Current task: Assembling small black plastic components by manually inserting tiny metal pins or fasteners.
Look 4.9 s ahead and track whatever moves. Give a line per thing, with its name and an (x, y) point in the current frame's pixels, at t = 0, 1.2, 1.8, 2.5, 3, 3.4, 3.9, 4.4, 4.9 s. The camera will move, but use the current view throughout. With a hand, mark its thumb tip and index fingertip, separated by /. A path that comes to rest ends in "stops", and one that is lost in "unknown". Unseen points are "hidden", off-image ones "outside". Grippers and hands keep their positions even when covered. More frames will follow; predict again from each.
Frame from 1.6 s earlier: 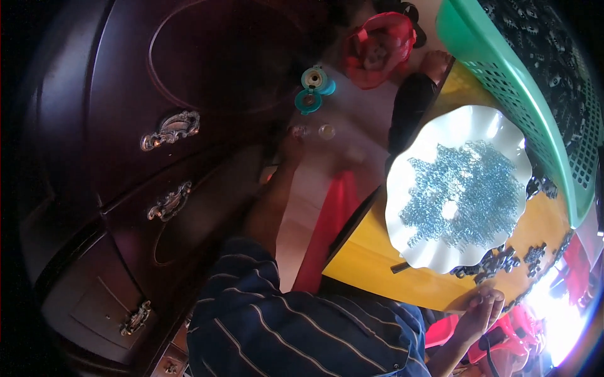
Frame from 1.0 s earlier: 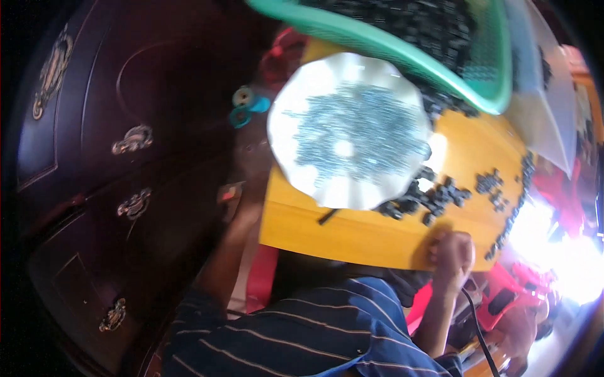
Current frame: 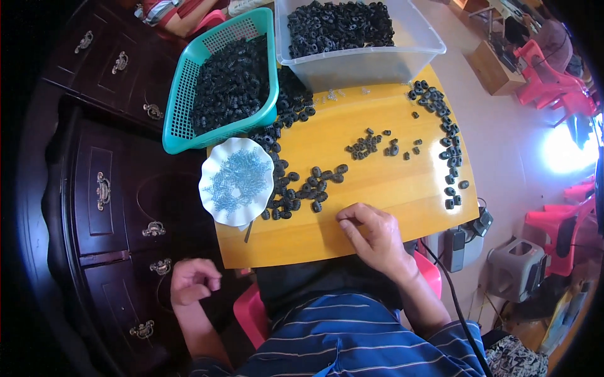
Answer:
black oval plastic shell: hidden (399, 161) (408, 187) (393, 189) (393, 189) (390, 188) (378, 198) stops
tiny metal spring: hidden hidden hidden hidden hidden (385, 173) (377, 197) (373, 202) (374, 203)
left hand: (207, 293)/(215, 275) (396, 166)/(396, 159) (410, 188)/(415, 177) (402, 100)/(402, 94) (394, 106)/(388, 105) (376, 171)/(376, 165) (372, 199)/(371, 193) (364, 205)/(363, 199) (368, 206)/(364, 201)
right hand: (347, 222)/(347, 219) (410, 187)/(400, 182) (417, 185)/(402, 181) (404, 187)/(391, 182) (400, 189)/(390, 183) (394, 193)/(388, 183) (378, 205)/(373, 192) (384, 202)/(382, 194) (385, 200)/(381, 194)

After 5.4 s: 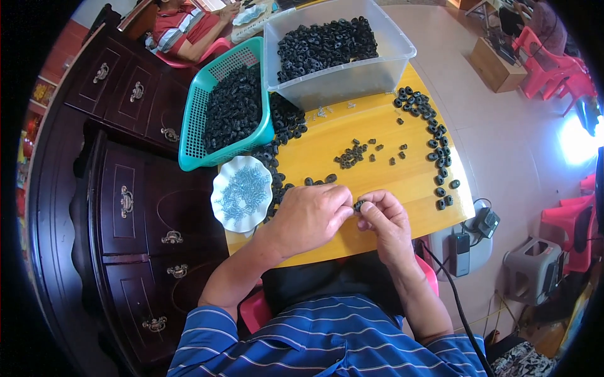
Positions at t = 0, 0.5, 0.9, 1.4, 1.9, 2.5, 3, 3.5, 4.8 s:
small black plastic insert: (372, 158) (372, 158) (372, 158) (361, 174) (347, 194) (354, 204) (357, 206) (360, 195) hidden
left hand: (348, 211)/(343, 205) (359, 207)/(356, 197) (366, 172)/(368, 159) (374, 166)/(372, 160) (342, 191)/(346, 192) (353, 198)/(352, 204) (353, 200)/(351, 203) (356, 206)/(354, 186) (362, 210)/(358, 193)

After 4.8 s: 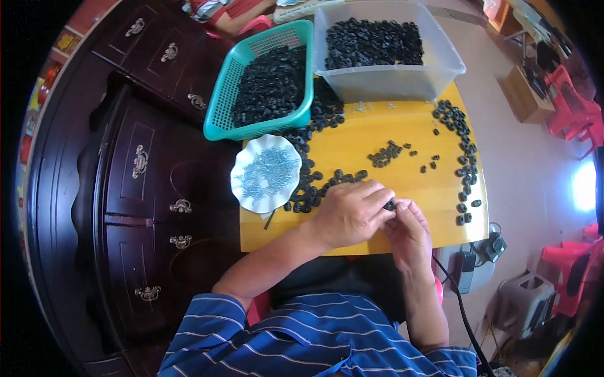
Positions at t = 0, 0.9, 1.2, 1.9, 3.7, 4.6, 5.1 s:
black oval plastic shell: (361, 174) (361, 174) (374, 182) (405, 201) (402, 201) (387, 205) (383, 210)
tiny metal spring: hidden hidden hidden hidden (394, 155) (382, 202) hidden
left hand: (390, 211)/(389, 193) (360, 184)/(359, 172) (371, 181)/(369, 173) (403, 208)/(413, 190) (390, 154)/(392, 150) (378, 200)/(385, 188) (374, 209)/(382, 197)
right hand: (403, 205)/(394, 203) (397, 207)/(391, 203) (396, 207)/(390, 203) (412, 199)/(403, 194) (406, 201)/(398, 197) (394, 206)/(387, 199) (386, 211)/(378, 204)

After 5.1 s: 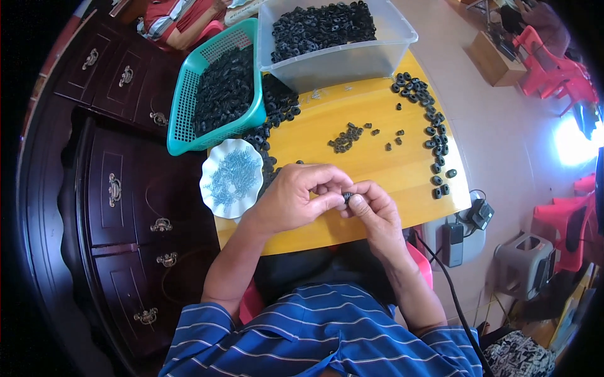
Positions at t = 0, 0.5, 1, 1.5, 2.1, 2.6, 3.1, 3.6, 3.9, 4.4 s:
black oval plastic shell: (347, 197) (351, 218) (349, 213) (348, 206) (354, 199) (351, 198) (354, 194) (356, 190) (357, 189) (357, 196)
small black plastic insert: (388, 147) (388, 147) (361, 162) (324, 183) (342, 199) (345, 197) hidden hidden hidden hidden
left hand: (340, 197)/(345, 184) (383, 169)/(385, 150) (386, 152)/(382, 149) (321, 178)/(325, 177) (338, 194)/(341, 192) (340, 194)/(340, 196) (346, 195)/(348, 177) (353, 195)/(355, 174) (355, 195)/(355, 176) (357, 201)/(358, 183)
right hand: (353, 197)/(344, 192) (362, 214)/(344, 211) (358, 210)/(345, 208) (357, 204)/(345, 200) (361, 198)/(351, 194) (355, 201)/(350, 196) (361, 194)/(354, 189) (366, 190)/(357, 187) (372, 187)/(360, 185) (367, 195)/(360, 192)

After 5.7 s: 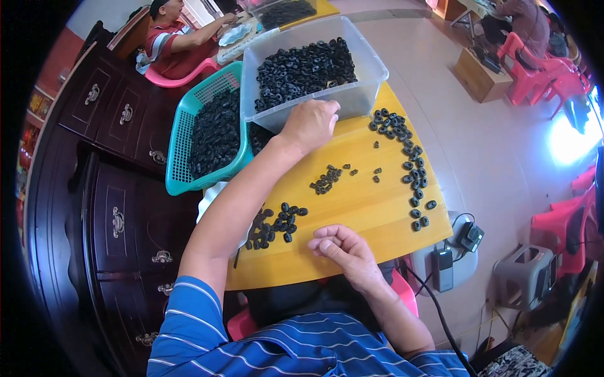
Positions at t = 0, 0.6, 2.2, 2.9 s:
left hand: (334, 117)/(334, 111) (365, 118)/(365, 118) (339, 131)/(345, 120) (309, 101)/(317, 93)

